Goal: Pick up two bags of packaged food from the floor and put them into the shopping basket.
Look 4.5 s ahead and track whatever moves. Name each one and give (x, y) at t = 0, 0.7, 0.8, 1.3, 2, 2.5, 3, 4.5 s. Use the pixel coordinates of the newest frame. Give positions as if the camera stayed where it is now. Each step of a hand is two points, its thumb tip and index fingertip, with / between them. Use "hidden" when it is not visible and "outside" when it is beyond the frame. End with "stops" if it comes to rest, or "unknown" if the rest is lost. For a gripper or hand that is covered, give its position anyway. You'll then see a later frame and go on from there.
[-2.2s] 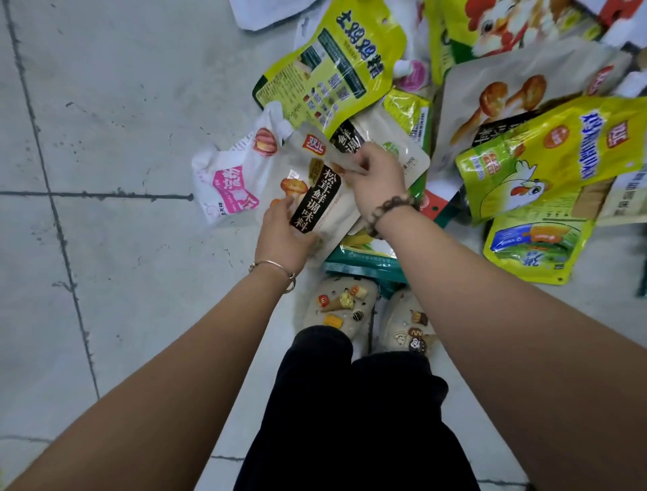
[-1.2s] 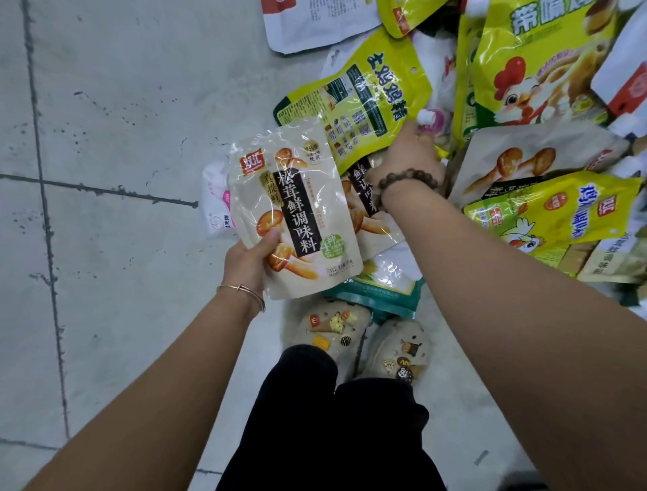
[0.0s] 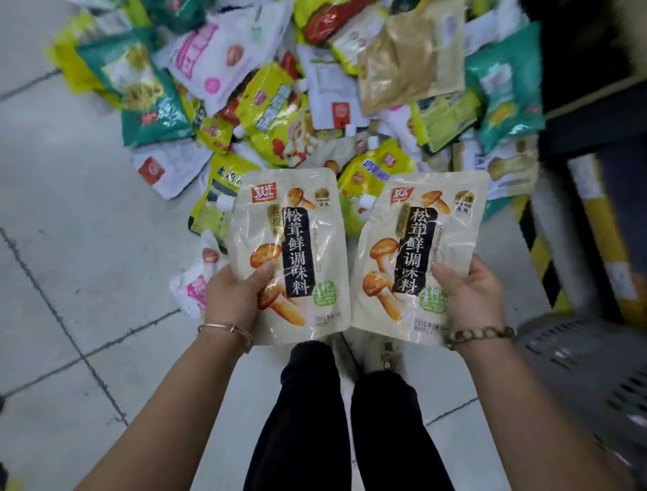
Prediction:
cream mushroom seasoning pouch: (291, 255) (602, 367) outside outside outside outside outside hidden
cream mushroom seasoning pouch: (417, 255) outside outside outside outside outside outside hidden
left hand: (267, 262)/(265, 262) (537, 344)/(533, 350) (583, 368)/(576, 374) outside outside outside outside (356, 198)/(330, 173)
right hand: (430, 267)/(434, 251) outside outside outside outside outside outside (393, 221)/(426, 206)

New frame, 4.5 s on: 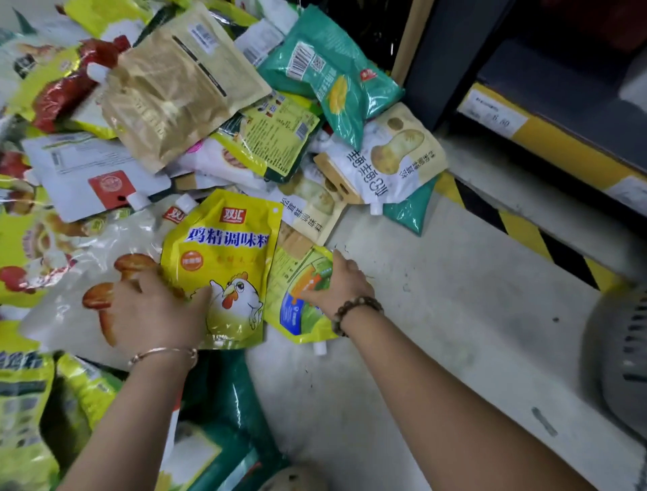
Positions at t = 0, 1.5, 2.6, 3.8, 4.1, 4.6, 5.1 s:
yellow pouch with white cartoon hen: (222, 265) (299, 197) hidden outside outside outside outside
yellow-green pouch with blue and orange label: (303, 294) (487, 257) hidden hidden hidden hidden hidden
left hand: (211, 289)/(151, 274) (286, 208)/(265, 202) unknown
right hand: (298, 292)/(336, 248) (483, 260)/(512, 259) unknown

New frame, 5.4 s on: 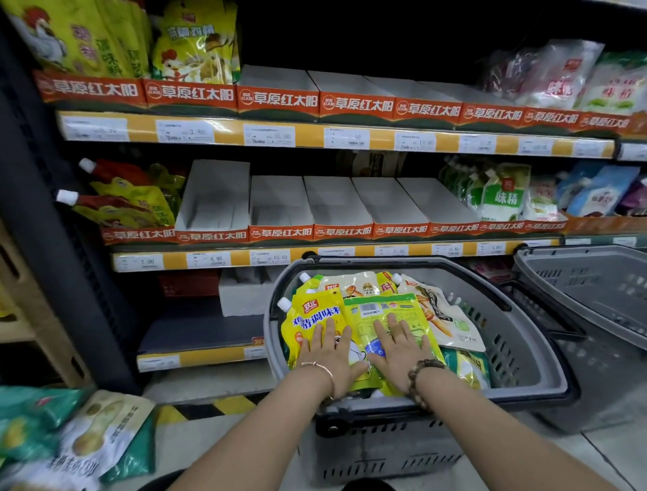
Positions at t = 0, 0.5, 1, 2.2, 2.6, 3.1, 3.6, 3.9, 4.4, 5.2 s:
yellow-green pouch with blue and orange label: (392, 334) (371, 316) stops
cream mushroom seasoning pouch: outside outside outside outside outside outside outside outside (85, 450) (384, 305)
cream mushroom seasoning pouch: hidden hidden outside outside outside outside outside outside outside (269, 287)
left hand: (365, 359)/(346, 323) (280, 333)/(274, 304) outside/(28, 455) outside outside outside outside outside outside (247, 280)/(244, 271)
right hand: (368, 349)/(375, 316) (293, 332)/(292, 308) (102, 450)/(102, 414) outside outside outside outside outside (144, 421)/(154, 399) (400, 296)/(409, 285)

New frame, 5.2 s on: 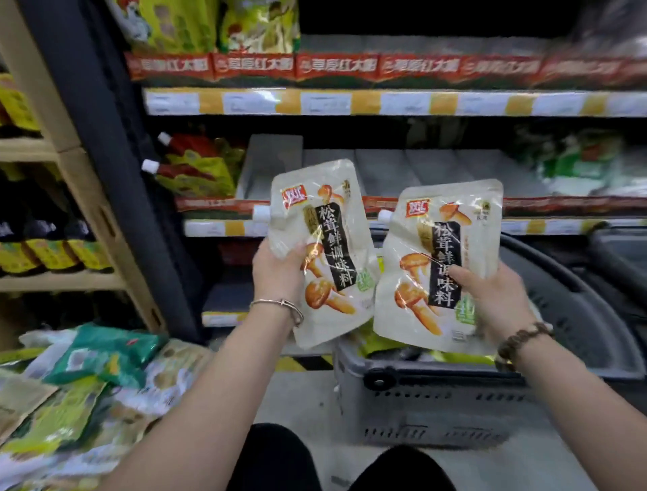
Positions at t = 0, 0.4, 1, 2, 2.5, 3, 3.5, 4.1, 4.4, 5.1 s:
cream mushroom seasoning pouch: (442, 265) (531, 282) (533, 305) (532, 308) (528, 312) (534, 308) (523, 301) stops
cream mushroom seasoning pouch: (323, 251) (429, 273) (446, 300) (485, 308) (482, 303) (489, 305) (472, 308) stops
left hand: (305, 240)/(302, 232) (404, 261)/(398, 254) (454, 327)/(436, 271) (495, 353)/(475, 304) (498, 361)/(465, 306) (472, 313)/(459, 283) (300, 309)/(295, 285) (106, 488)/(93, 460) outside outside
right hand: (457, 265)/(467, 254) (537, 287)/(552, 275) (544, 303)/(566, 285) (502, 321)/(517, 312) (492, 324)/(519, 322) (503, 305)/(520, 285) (311, 297)/(311, 261) (173, 428)/(168, 400) outside/(138, 488) outside

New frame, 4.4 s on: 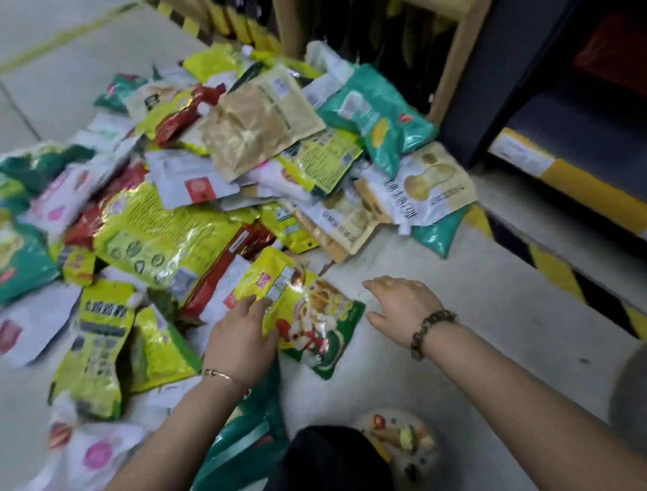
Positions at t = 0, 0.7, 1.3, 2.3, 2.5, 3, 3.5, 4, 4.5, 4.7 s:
yellow and green chicken bouillon pouch with rooster: (298, 309) (305, 318) (247, 323) (141, 358) (184, 347) (289, 305) (456, 248) hidden hidden hidden
teal corn starch bag: (238, 435) (238, 435) (238, 435) (257, 382) (298, 363) (412, 320) outside hidden hidden hidden
left hand: (278, 325)/(269, 293) (245, 371)/(245, 348) (255, 348)/(250, 342) (149, 372)/(140, 366) (176, 355)/(175, 361) (279, 307)/(284, 312) (440, 236)/(438, 251) unknown
right hand: (362, 307)/(359, 281) (312, 330)/(327, 318) (253, 351)/(259, 333) (263, 368)/(267, 356) (308, 355)/(307, 349) (433, 309)/(428, 318) outside unknown

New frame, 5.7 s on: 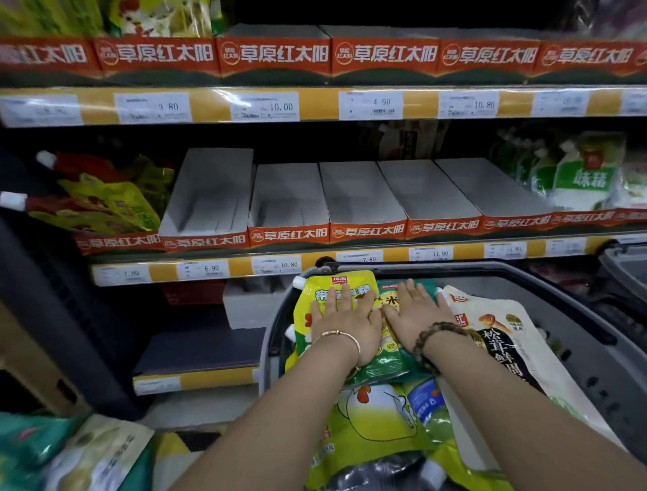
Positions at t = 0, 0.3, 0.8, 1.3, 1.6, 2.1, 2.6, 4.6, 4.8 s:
teal corn starch bag: (404, 326) (401, 325) (415, 317) hidden hidden hidden hidden hidden hidden
white and beige seasoning pouch: (99, 458) (99, 458) (99, 458) (99, 458) (99, 458) (99, 479) outside hidden outside
left hand: (374, 307)/(370, 286) (370, 309)/(364, 288) (291, 314)/(296, 287) (11, 488)/(21, 445) outside outside outside unknown
right hand: (387, 299)/(399, 278) (385, 301)/(398, 278) (339, 304)/(340, 269) (81, 438)/(92, 386) outside/(77, 474) (90, 472)/(121, 431) (106, 461)/(121, 454) outside/(151, 457) outside/(136, 477)

